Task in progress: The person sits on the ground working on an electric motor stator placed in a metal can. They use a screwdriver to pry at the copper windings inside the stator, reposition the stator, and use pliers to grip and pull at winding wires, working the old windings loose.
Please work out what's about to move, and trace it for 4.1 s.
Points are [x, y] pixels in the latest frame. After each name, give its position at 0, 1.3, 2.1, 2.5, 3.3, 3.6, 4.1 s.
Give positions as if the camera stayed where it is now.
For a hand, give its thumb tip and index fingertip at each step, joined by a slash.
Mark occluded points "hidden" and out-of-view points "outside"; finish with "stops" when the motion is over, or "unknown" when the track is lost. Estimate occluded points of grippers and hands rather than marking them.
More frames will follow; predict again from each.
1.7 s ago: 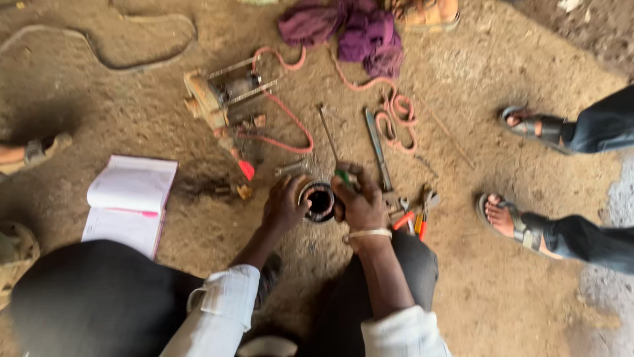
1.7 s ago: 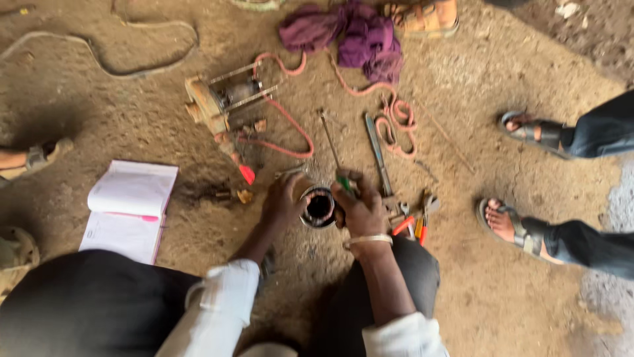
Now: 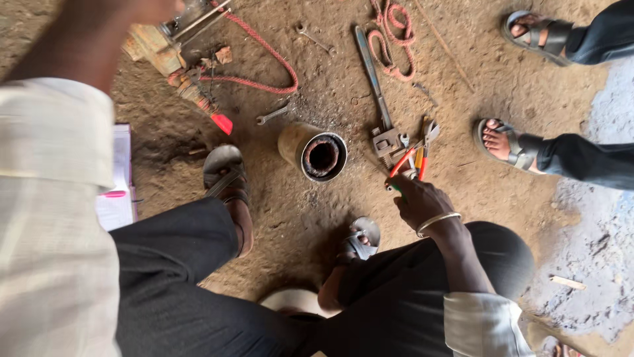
green-handled screwdriver: [386, 176] [374, 196] [363, 186] [401, 174] [326, 211] [323, 199] [332, 189]
left hand: [159, 46]/[136, 12] [302, 159]/[289, 125] [302, 158]/[290, 124] [302, 159]/[290, 123] [302, 157]/[291, 118] [303, 154]/[292, 115] [301, 157]/[293, 121]
right hand: [395, 201]/[393, 184] [381, 213]/[390, 205] [369, 201]/[375, 194] [389, 200]/[394, 197] [312, 227]/[319, 229] [306, 219]/[314, 218] [321, 211]/[333, 205]

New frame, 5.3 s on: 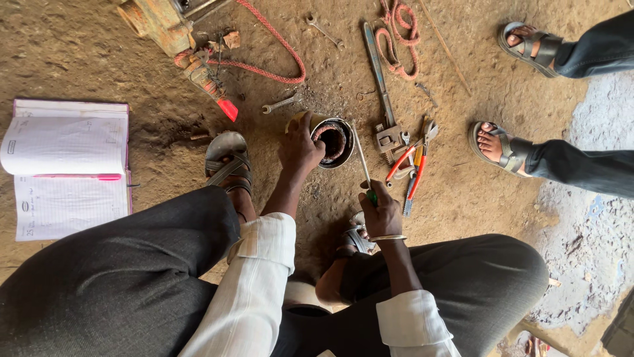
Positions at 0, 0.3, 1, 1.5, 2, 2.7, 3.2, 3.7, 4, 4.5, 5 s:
green-handled screwdriver: [365, 169] [362, 166] [371, 163] [367, 164] [359, 185] [344, 197] [315, 181] [318, 193] [311, 179] [307, 185] [307, 178]
left hand: [318, 145]/[306, 110] [345, 124]/[349, 117] [308, 133]/[316, 124] [313, 183]/[296, 153] [319, 177]/[314, 115] [323, 172]/[312, 115] [320, 170]/[299, 115] [314, 164]/[296, 119] [319, 170]/[298, 114] [317, 170]/[299, 113] [313, 170]/[295, 114]
right hand: [362, 194]/[366, 185] [361, 194]/[363, 185] [352, 181]/[355, 174] [359, 179]/[361, 172] [370, 198]/[365, 186] [347, 206]/[341, 198] [324, 201]/[319, 196] [324, 215]/[323, 204] [315, 200]/[314, 191] [310, 205]/[304, 200] [304, 204]/[297, 198]

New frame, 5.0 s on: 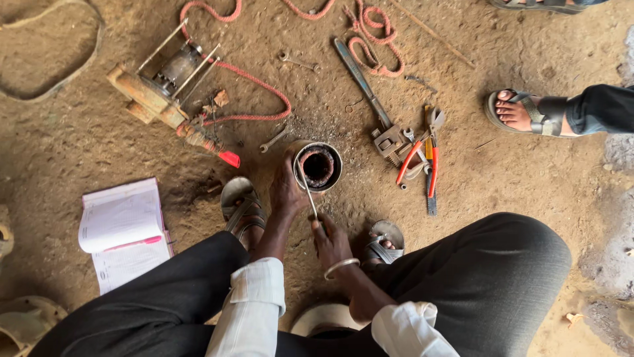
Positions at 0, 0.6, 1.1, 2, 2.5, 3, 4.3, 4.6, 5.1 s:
green-handled screwdriver: [312, 202] [310, 208] [309, 206] [312, 193] [315, 192] [319, 186] [342, 180] [332, 183] [349, 181]
left hand: [322, 192]/[289, 146] [323, 190]/[289, 144] [323, 190]/[288, 147] [322, 190]/[287, 149] [322, 187]/[289, 146] [337, 192]/[301, 133] [330, 185]/[307, 138] stops
right hand: [313, 228]/[309, 223] [312, 225]/[307, 222] [310, 222]/[303, 219] [311, 216]/[303, 212] [315, 206]/[304, 206] [319, 196]/[309, 199] [348, 186]/[338, 193] [336, 197]/[337, 194] [354, 186]/[345, 194]

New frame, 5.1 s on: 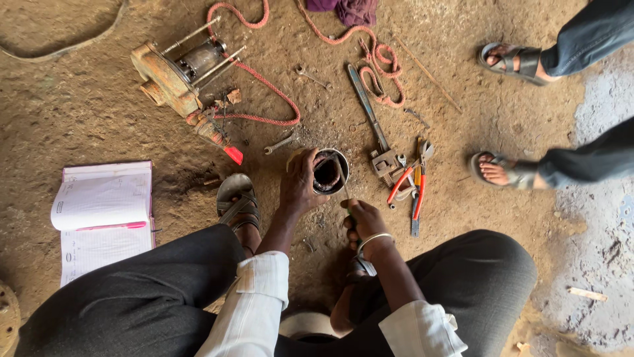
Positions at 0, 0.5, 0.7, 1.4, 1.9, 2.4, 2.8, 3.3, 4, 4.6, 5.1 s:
green-handled screwdriver: [347, 194] [344, 192] [341, 194] [380, 210] [378, 187] [368, 189] [363, 189] [360, 197] [354, 209] [379, 201] [379, 202]
left hand: [326, 195]/[314, 148] [326, 196]/[314, 149] [328, 195]/[315, 147] [310, 169]/[305, 167] [335, 189]/[332, 187] [326, 207]/[296, 161] [338, 200]/[314, 152] [338, 199]/[317, 152] [322, 192]/[311, 151] [326, 199]/[325, 171] [314, 191]/[312, 194]
right hand: [352, 200]/[340, 206] [350, 203]/[340, 209] [346, 201]/[337, 208] [378, 215]/[374, 217] [384, 207]/[382, 208] [386, 215]/[378, 193] [379, 207]/[370, 189] [388, 205]/[375, 194] [357, 225]/[342, 205] [391, 213]/[385, 203] [388, 210]/[382, 201]

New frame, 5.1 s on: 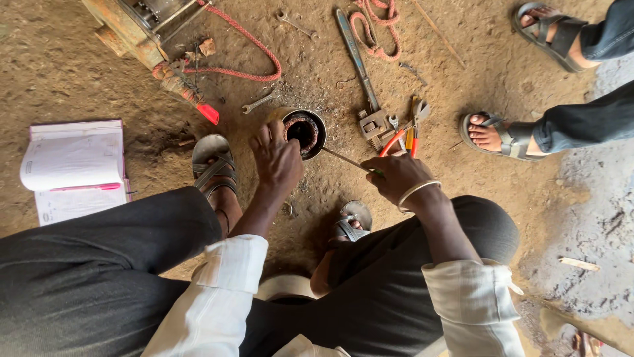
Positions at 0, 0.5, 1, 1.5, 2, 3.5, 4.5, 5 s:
green-handled screwdriver: [357, 165] [327, 160] [334, 160] [341, 162] [326, 166] [321, 171] [338, 149] [335, 147]
left hand: [293, 152]/[290, 155] [292, 157]/[286, 156] [310, 162]/[301, 155] [289, 138]/[287, 138] [284, 131]/[283, 131] [283, 154]/[275, 127] [273, 132]/[264, 116] [296, 116]/[293, 115]
right hand: [366, 173]/[361, 163] [339, 175]/[336, 170] [344, 165]/[340, 163] [354, 163]/[351, 164] [337, 169]/[332, 167] [329, 176]/[326, 171] [343, 159]/[342, 152] [341, 159]/[344, 158]

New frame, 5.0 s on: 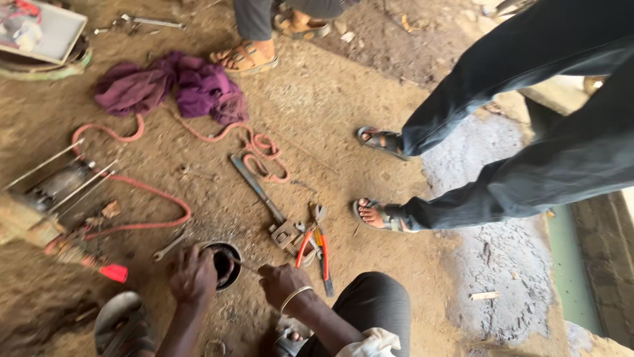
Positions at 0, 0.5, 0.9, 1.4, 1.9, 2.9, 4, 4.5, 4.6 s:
green-handled screwdriver: [254, 270] [241, 280] [221, 294] [223, 277] [215, 291] [266, 287] [291, 288] [277, 288] [272, 298]
left hand: [210, 254]/[207, 253] [200, 290]/[168, 254] [223, 297]/[186, 254] [216, 297]/[186, 254] [212, 292]/[186, 252] [211, 274]/[187, 251] [190, 252]/[195, 253] [191, 249]/[193, 247] [191, 249]/[196, 247]
right hand: [262, 279]/[265, 278] [260, 288]/[258, 282] [229, 305]/[228, 300] [226, 294]/[223, 295] [209, 290]/[207, 284] [288, 292]/[284, 292] [288, 319]/[290, 308] [284, 312]/[286, 310] [288, 312]/[293, 313]

